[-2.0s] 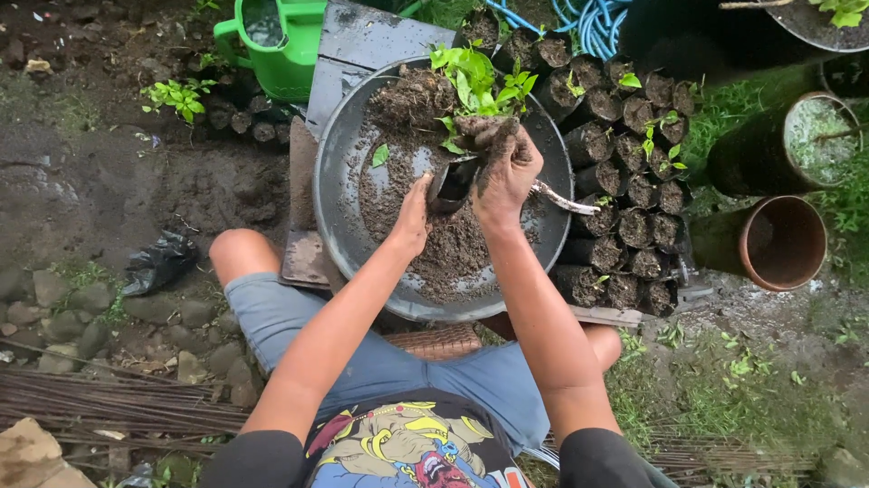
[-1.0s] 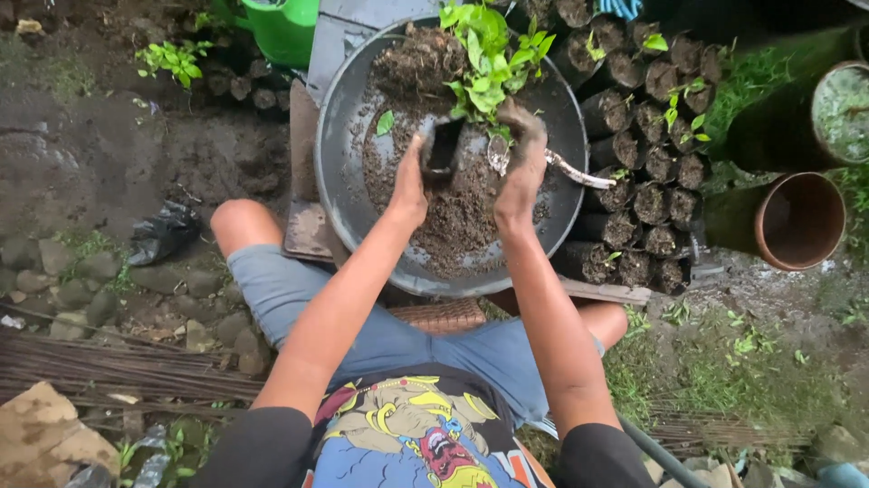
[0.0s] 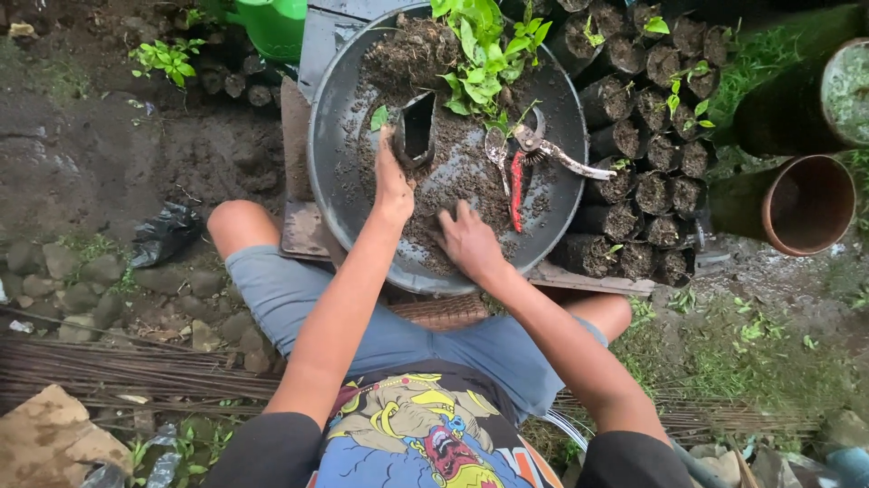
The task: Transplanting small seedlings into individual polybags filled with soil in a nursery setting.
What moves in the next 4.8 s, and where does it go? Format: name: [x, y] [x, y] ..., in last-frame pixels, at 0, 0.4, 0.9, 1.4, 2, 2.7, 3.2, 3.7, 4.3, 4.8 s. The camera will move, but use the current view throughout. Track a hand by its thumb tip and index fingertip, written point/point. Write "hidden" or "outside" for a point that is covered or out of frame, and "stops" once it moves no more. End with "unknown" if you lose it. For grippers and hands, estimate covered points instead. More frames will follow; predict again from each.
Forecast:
small black polybag: [415, 130] [431, 143] [442, 152] [445, 150] [446, 152] [447, 153] [446, 150] [454, 158] [456, 161] [415, 144]
left hand: [389, 118]/[411, 121] [404, 128]/[422, 131] [410, 137]/[410, 137] [412, 142]/[405, 144] [415, 146]/[416, 138] [419, 144]/[435, 137] [418, 145]/[430, 134] [423, 139]/[450, 144] [419, 138]/[460, 136] [380, 116]/[429, 128]
right hand: [435, 238]/[446, 219] [453, 202]/[453, 201] [522, 102]/[541, 87] [530, 90]/[542, 95] [520, 87]/[549, 87] [482, 123]/[545, 97] [524, 120]/[541, 96] [470, 160]/[466, 132] [484, 150]/[483, 140] [503, 115]/[483, 118]

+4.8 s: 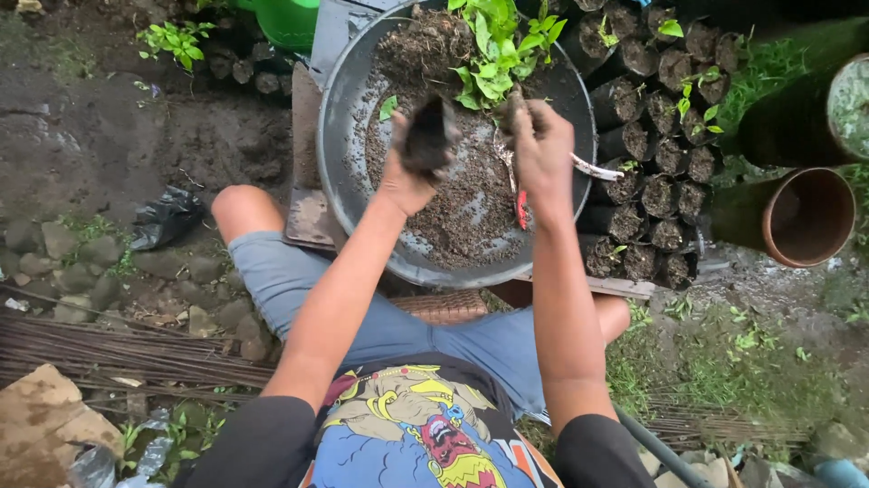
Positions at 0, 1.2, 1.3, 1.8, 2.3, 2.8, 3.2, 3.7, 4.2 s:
small black polybag: [428, 137] [427, 134] [436, 136] [440, 135] [443, 141] stops
left hand: [394, 107]/[441, 121] [399, 112]/[436, 135] [403, 114]/[441, 138] [415, 116]/[441, 136] [417, 119]/[449, 134] [426, 123]/[456, 144] stops
right hand: [517, 111]/[497, 113] [429, 254]/[426, 224] [427, 250]/[427, 229] [474, 171]/[471, 183] [531, 65]/[518, 59] [522, 64]/[497, 70] [534, 71]/[522, 58] [511, 75]/[520, 43] [540, 96]/[490, 50]

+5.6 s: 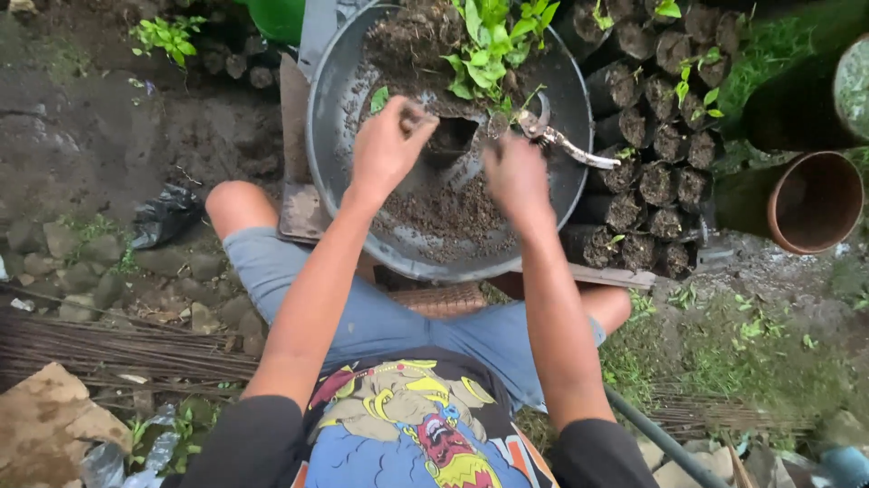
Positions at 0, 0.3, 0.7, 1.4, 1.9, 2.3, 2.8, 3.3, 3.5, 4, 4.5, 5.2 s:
left hand: [435, 124]/[423, 125] [385, 181]/[384, 159] [412, 214]/[419, 184] [406, 201]/[402, 181] [408, 204]/[400, 185] [407, 205]/[403, 182] [447, 123]/[437, 101] [448, 122]/[442, 102] [441, 112]/[440, 110] [408, 182]/[409, 145] [372, 160]/[378, 145] [418, 223]/[427, 209]
right hand: [480, 157]/[489, 160] [451, 208]/[476, 186] [418, 224]/[432, 200] [420, 234]/[428, 224] [500, 154]/[486, 149] [498, 83]/[523, 78] [472, 85]/[478, 74] [470, 90]/[468, 84] [455, 115]/[455, 98] [496, 156]/[493, 145] [406, 204]/[403, 183] [428, 244]/[444, 225]

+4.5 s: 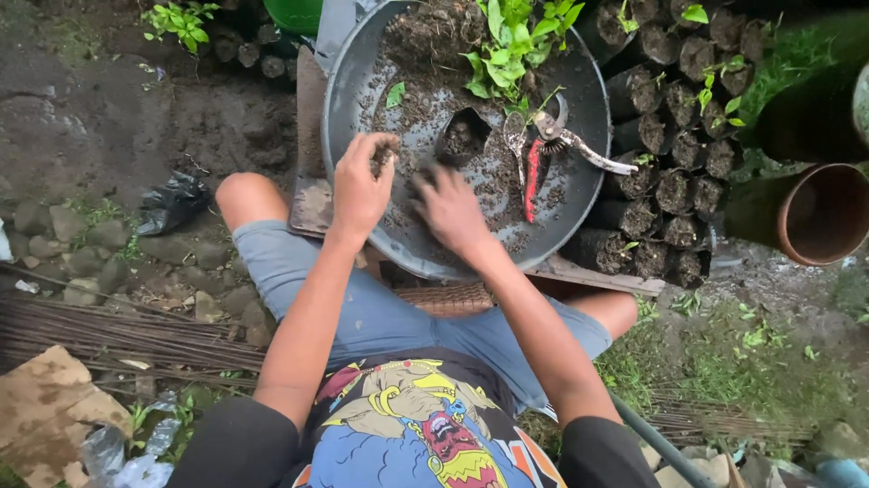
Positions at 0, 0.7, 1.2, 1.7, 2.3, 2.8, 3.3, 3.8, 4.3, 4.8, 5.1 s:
left hand: [387, 153]/[394, 138] [429, 219]/[439, 204] [433, 178]/[435, 148] [462, 159]/[462, 154] [466, 157]/[447, 128] [443, 174]/[438, 123] [447, 167]/[439, 124] [444, 169]/[436, 129] [415, 149]/[427, 118] [418, 167]/[422, 149] [391, 134]/[398, 115]
right hand: [418, 199]/[415, 178] [438, 240]/[455, 222] [448, 232]/[453, 220] [488, 136]/[482, 109] [481, 136]/[473, 110] [496, 140]/[477, 128] [529, 175]/[513, 166] [491, 187]/[504, 165] [492, 164]/[487, 139] [458, 198]/[448, 171] [415, 225]/[423, 209]

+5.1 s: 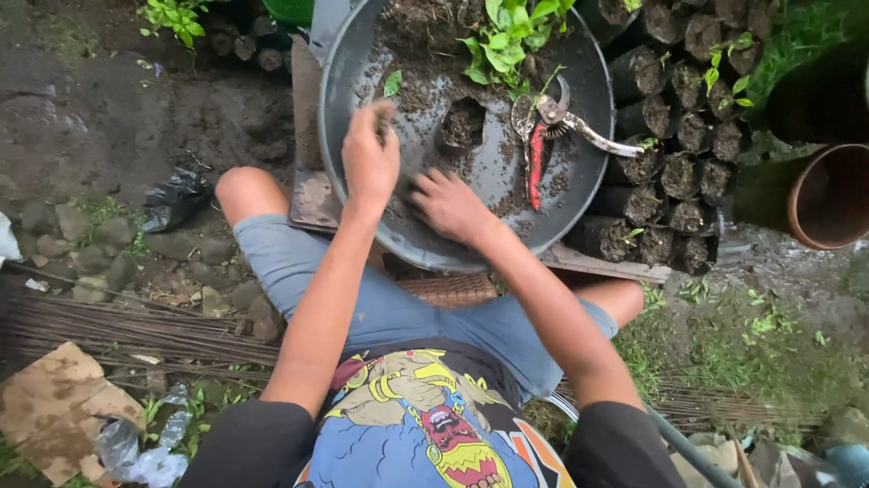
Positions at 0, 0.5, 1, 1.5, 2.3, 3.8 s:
left hand: [385, 125]/[391, 105] [421, 158]/[426, 112] [438, 162]/[432, 96] [441, 159]/[431, 101] [436, 162]/[434, 108] [443, 156]/[437, 110]
right hand: [414, 216]/[421, 200] [443, 230]/[456, 218] [523, 96]/[499, 121] [507, 82]/[499, 63] [468, 138]/[470, 106] [535, 113]/[538, 110]

